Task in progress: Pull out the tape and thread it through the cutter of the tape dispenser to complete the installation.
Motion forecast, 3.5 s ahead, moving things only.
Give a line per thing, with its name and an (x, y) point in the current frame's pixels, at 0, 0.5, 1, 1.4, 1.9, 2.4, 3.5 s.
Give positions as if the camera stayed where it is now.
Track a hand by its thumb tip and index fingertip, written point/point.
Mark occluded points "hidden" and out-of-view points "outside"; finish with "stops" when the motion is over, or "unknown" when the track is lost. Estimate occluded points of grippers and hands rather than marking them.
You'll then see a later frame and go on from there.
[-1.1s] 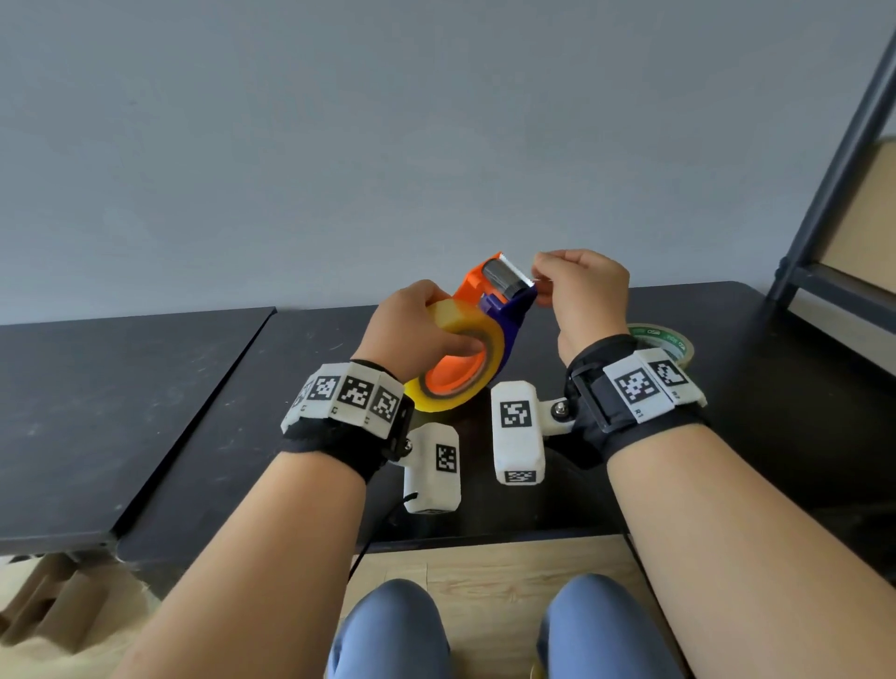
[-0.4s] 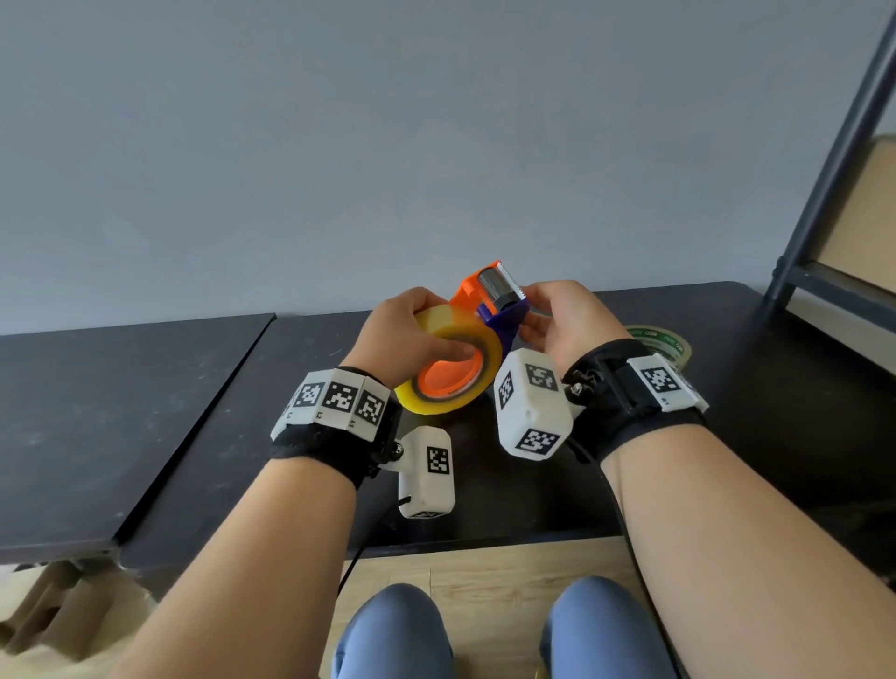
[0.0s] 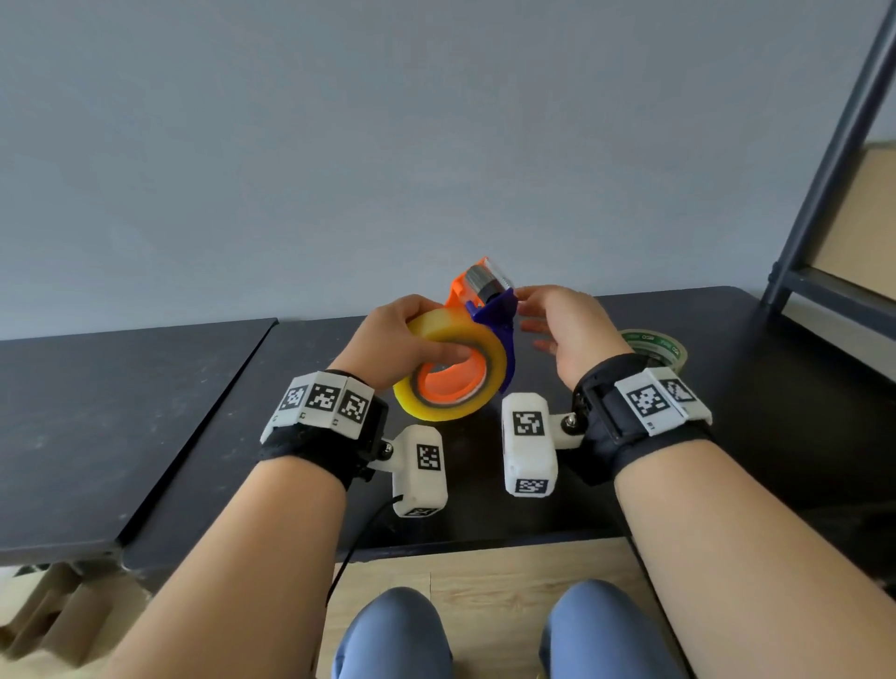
orange and blue tape dispenser with yellow tape roll: (462, 344) (468, 355) (487, 331) (492, 323) (478, 317) (473, 331) (466, 353)
left hand: (470, 354)/(453, 318) (470, 372)/(474, 330) (434, 320)/(451, 264) (463, 298)/(464, 246) (427, 279)/(429, 284) (420, 324)/(437, 328) (382, 361)/(393, 366)
right hand: (524, 311)/(505, 299) (513, 356)/(491, 354) (527, 350)/(524, 341) (505, 324)/(499, 330) (484, 315)/(488, 307) (462, 329)/(477, 330) (466, 362)/(482, 358)

